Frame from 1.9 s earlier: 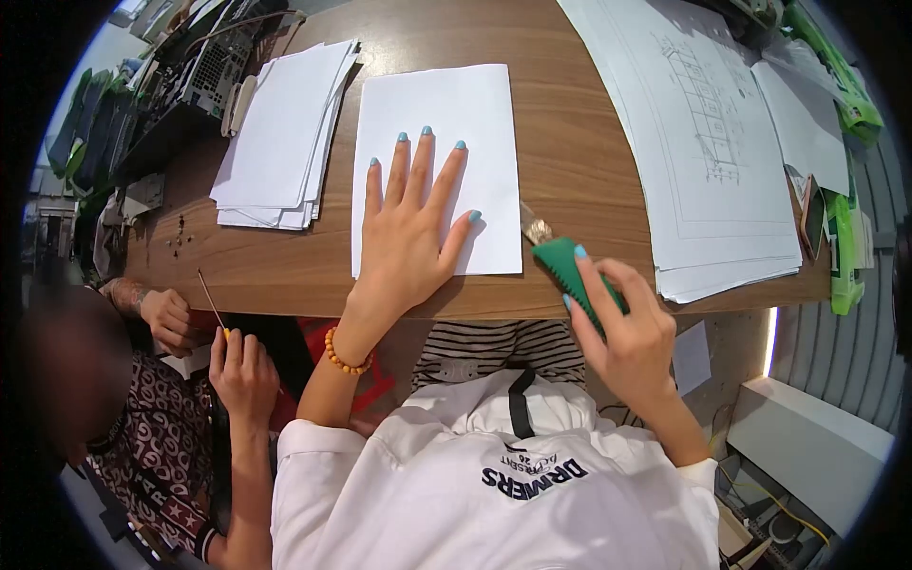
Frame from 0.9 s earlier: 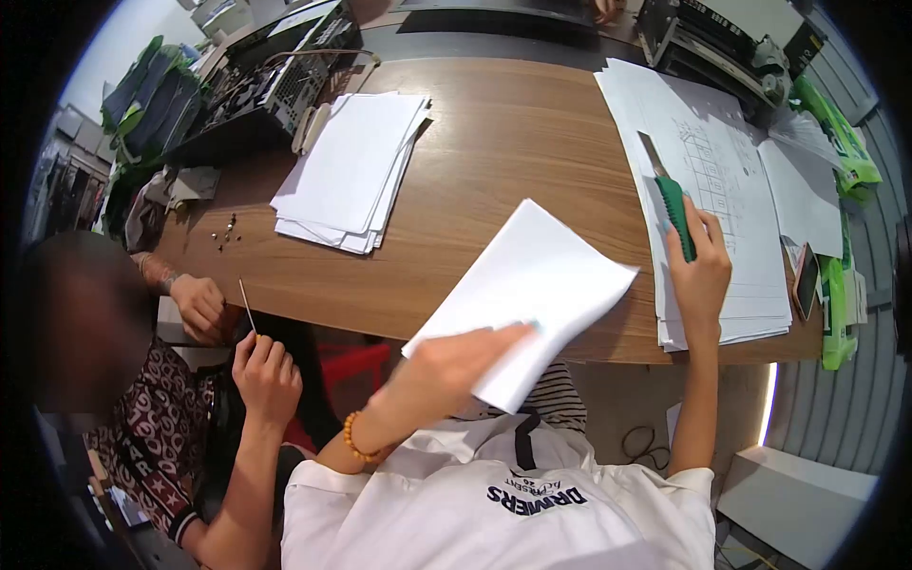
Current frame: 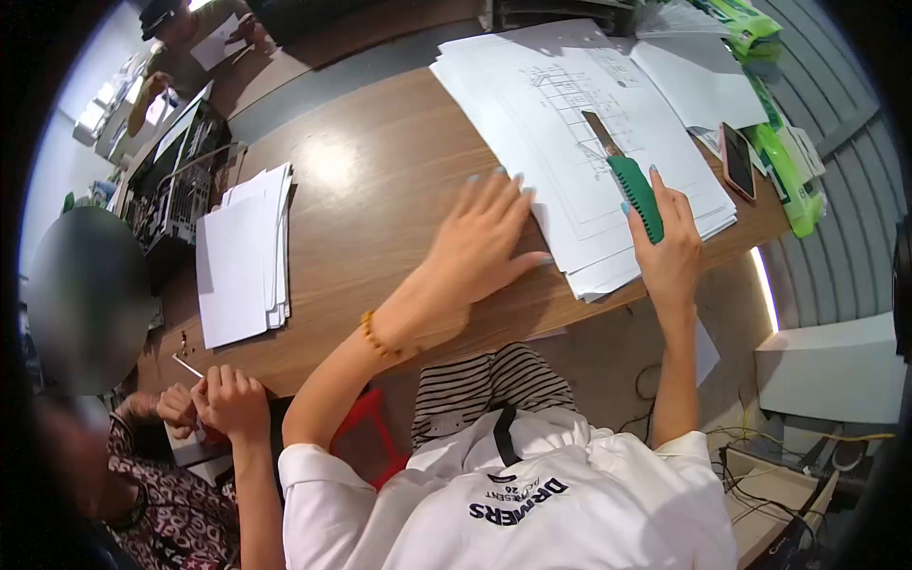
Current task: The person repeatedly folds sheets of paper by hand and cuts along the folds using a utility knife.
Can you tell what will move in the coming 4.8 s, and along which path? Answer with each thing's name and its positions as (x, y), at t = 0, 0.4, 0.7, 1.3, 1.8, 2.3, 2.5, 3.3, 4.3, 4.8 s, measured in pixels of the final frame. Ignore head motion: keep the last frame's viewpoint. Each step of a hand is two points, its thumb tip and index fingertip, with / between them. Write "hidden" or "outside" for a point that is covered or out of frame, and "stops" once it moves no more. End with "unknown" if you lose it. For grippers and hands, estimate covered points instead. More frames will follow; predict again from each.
green utility knife: (626, 174) (704, 217) (713, 222) (720, 247) (716, 257) (647, 149) (615, 139) (621, 143) stops
large sheet with technical drawing: (584, 142) (579, 156) (582, 148) (574, 134) (572, 141) (376, 274) (346, 315) (341, 271) (351, 266) (354, 261)
left hand: (538, 252)/(525, 184) (594, 297)/(572, 236) (569, 279)/(563, 266) (559, 258)/(562, 257) (551, 240)/(543, 244) (374, 422)/(367, 409) (372, 447)/(370, 438) (303, 318)/(264, 287) (377, 328)/(353, 290) (385, 328)/(358, 289)
right hand: (632, 211)/(648, 174) (704, 255)/(719, 222) (714, 261)/(731, 229) (721, 281)/(738, 250) (718, 293)/(734, 261) (664, 180)/(670, 150) (634, 165)/(637, 138) (434, 352)/(383, 309) (421, 336)/(378, 287) (424, 334)/(382, 285)

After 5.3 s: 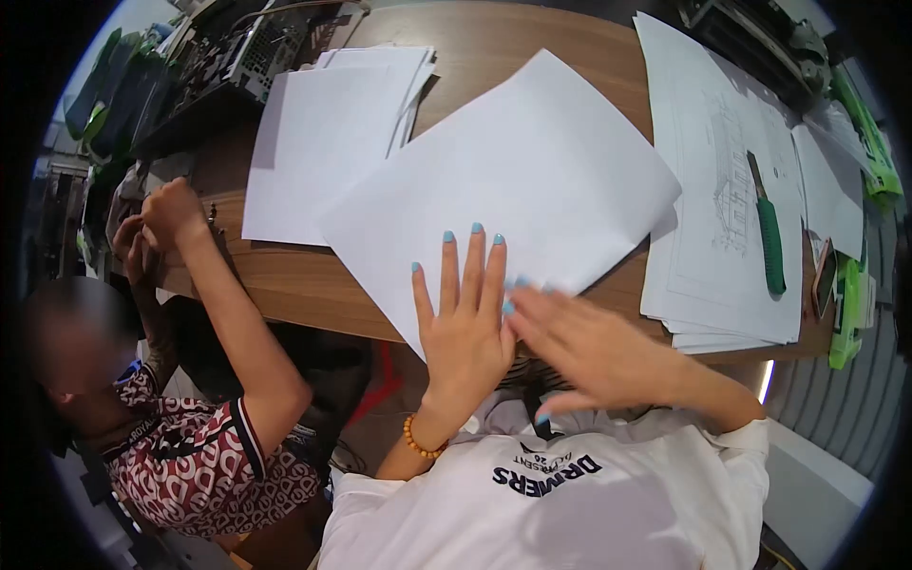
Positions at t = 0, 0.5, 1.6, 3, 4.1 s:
large sheet with technical drawing: (499, 199) (510, 206) (487, 227) (526, 283) (565, 251)
right hand: (541, 399)/(521, 306) (638, 295)/(635, 216) (593, 313)/(578, 248) (601, 380)/(583, 365) (656, 303)/(681, 268)

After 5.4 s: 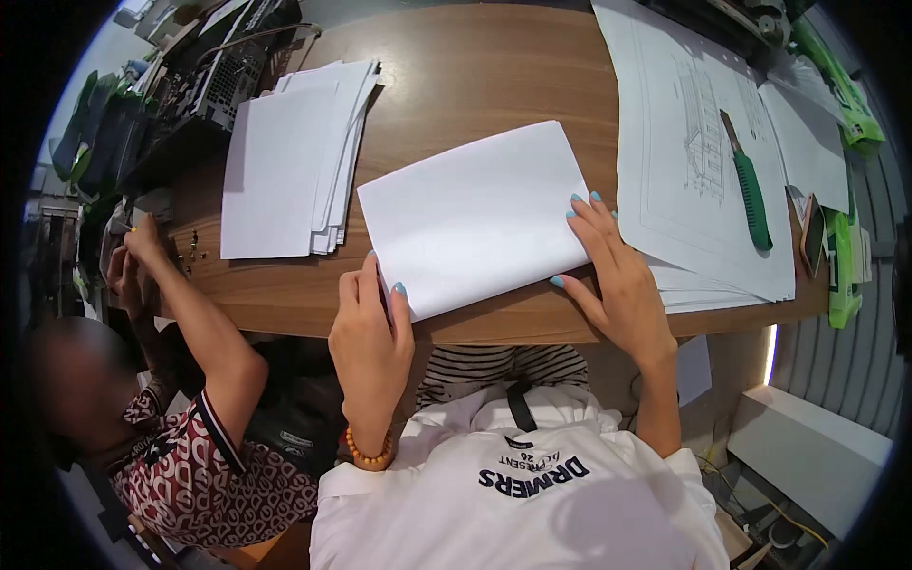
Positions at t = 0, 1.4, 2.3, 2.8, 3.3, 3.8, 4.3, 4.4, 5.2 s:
large sheet with technical drawing: (477, 218) (498, 139) (444, 71) (448, 72) (440, 90) (436, 52) (421, 41) (426, 27) (443, 8)
left hand: (393, 292)/(372, 256) (456, 32)/(456, 4) outside (329, 22)/outside (331, 28)/(338, 13) (389, 37)/(407, 42) (362, 46)/(369, 44) (366, 47)/(384, 47) (406, 59)/(408, 78)
right hand: (563, 277)/(578, 220) (605, 78)/(606, 49) outside outside/(478, 24) (485, 25)/(485, 50) (516, 29)/(503, 46) (499, 74)/(501, 92) (506, 58)/(496, 73) (618, 95)/(612, 84)

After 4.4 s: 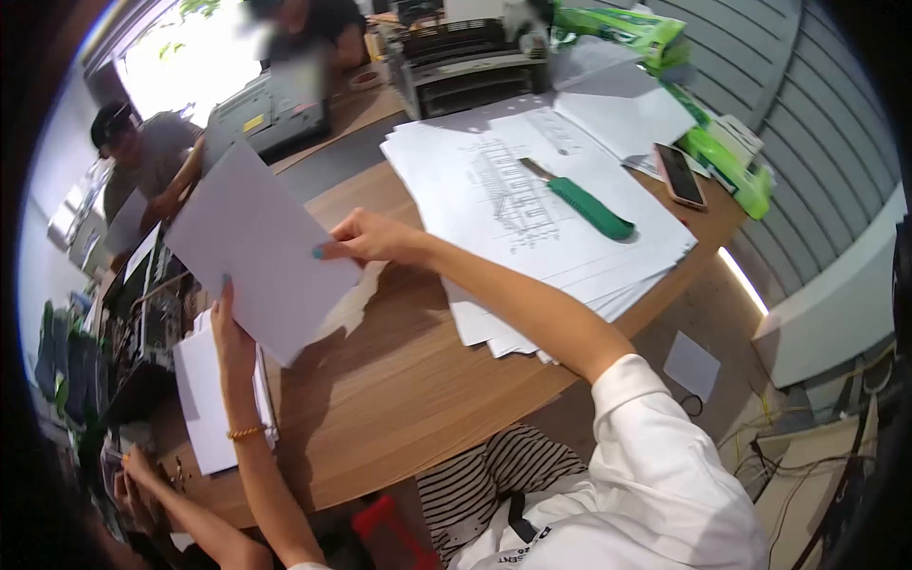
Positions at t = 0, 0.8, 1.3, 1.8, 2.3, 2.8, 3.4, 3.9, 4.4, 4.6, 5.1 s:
large sheet with technical drawing: (264, 251) (272, 226) (294, 234) (318, 255) (315, 237) (306, 218) (336, 213) (333, 332) stops
left hand: (232, 283)/(248, 276) (264, 280)/(275, 293) (291, 287)/(311, 294) (317, 290)/(337, 298) (325, 295)/(337, 303) (303, 289)/(325, 297) (314, 289)/(336, 305) (270, 358)/(277, 372) (316, 482)/(263, 460) (324, 494)/(280, 476) (332, 496)/(295, 479)
right hand: (316, 252)/(324, 263) (407, 225)/(406, 217) (683, 210)/(678, 201) (245, 137)/(225, 136) (137, 443)/(147, 439) (455, 179)/(437, 173) (410, 275)/(408, 276) (587, 223)/(512, 235) (703, 300)/(660, 292) (702, 305)/(672, 308) (739, 332)/(738, 307)

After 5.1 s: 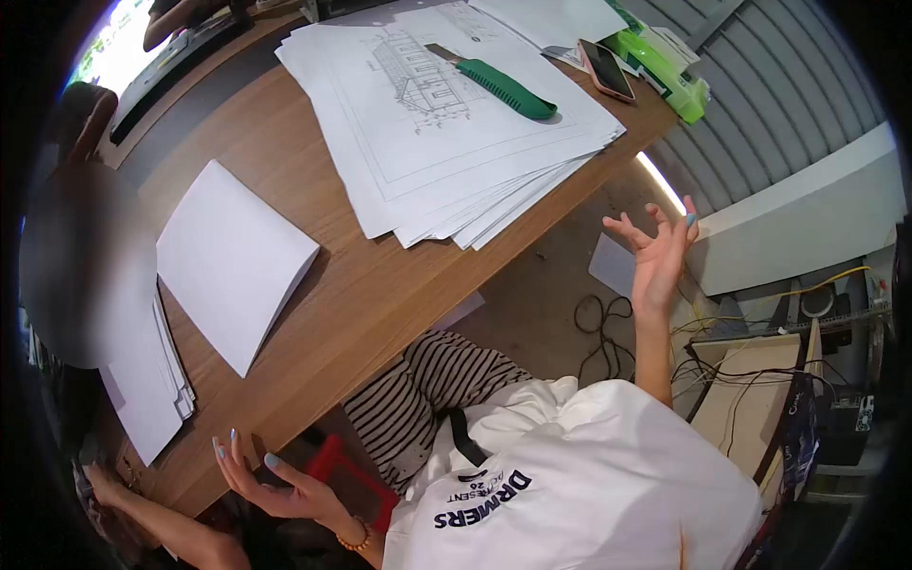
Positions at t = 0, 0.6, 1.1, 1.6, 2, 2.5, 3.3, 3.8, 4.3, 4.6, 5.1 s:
green utility knife: (490, 80) (490, 80) (490, 80) (490, 80) (490, 80) (469, 81) (478, 70) (473, 69) (476, 76) (468, 55) (447, 202)
large sheet with technical drawing: (232, 264) (232, 264) (232, 264) (232, 264) (232, 264) (232, 264) (232, 264) (232, 264) (232, 264) (232, 264) (232, 292)
left hand: (262, 456)/(221, 445) (277, 448)/(234, 433) (294, 400)/(250, 371) (283, 400)/(262, 371) (243, 427)/(232, 402) (386, 354)/(382, 325) unknown
right hand: (686, 218)/(679, 196) (581, 175)/(634, 151) (593, 170)/(645, 150) (529, 204)/(540, 144) (476, 211)/(455, 166) (492, 97)/(478, 65) (502, 91)/(487, 60) (495, 90)/(483, 62) (476, 96)/(484, 66) (500, 76)/(494, 48) (493, 225)/(473, 188)

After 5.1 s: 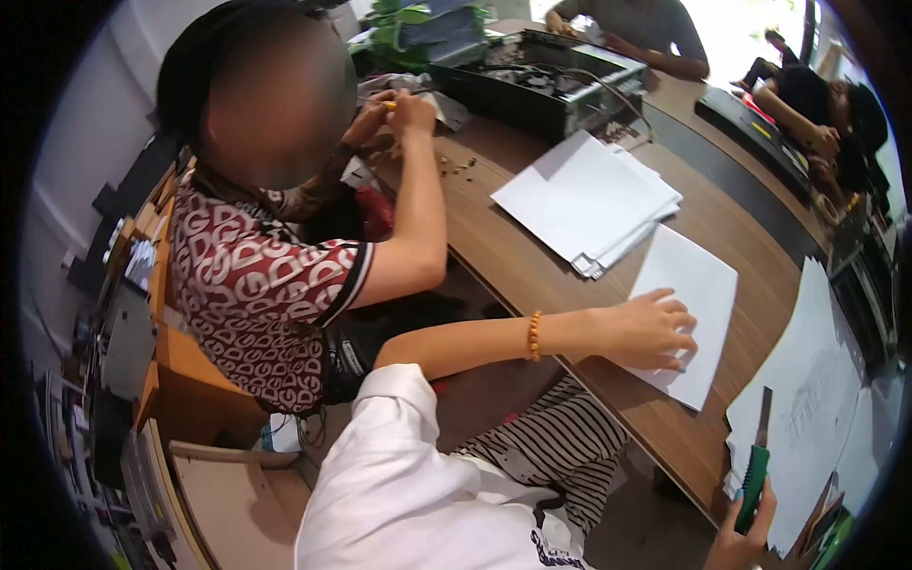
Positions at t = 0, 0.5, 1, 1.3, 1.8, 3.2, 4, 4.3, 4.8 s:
green utility knife: (757, 463) (686, 488) (685, 469) (684, 460) (702, 438) (730, 356) (808, 327) (766, 440) (696, 488)
large sheet with technical drawing: (681, 313) (675, 321) (675, 323) (677, 319) (676, 320) (666, 336) (657, 346) (625, 347) (625, 349)
left hand: (677, 371)/(688, 346) (697, 358)/(719, 313) (683, 379)/(706, 322) (678, 381)/(705, 323) (677, 383)/(705, 323) (659, 403)/(693, 344) (643, 402)/(687, 357) (645, 400)/(683, 342) (638, 396)/(678, 356)
right hand: (747, 497)/(767, 476) (682, 521)/(712, 501) (674, 502)/(705, 483) (673, 494)/(706, 475) (695, 471)/(725, 451) (722, 387)/(747, 371) (801, 357)/(818, 351) (755, 476)/(778, 458) (688, 521)/(719, 501)

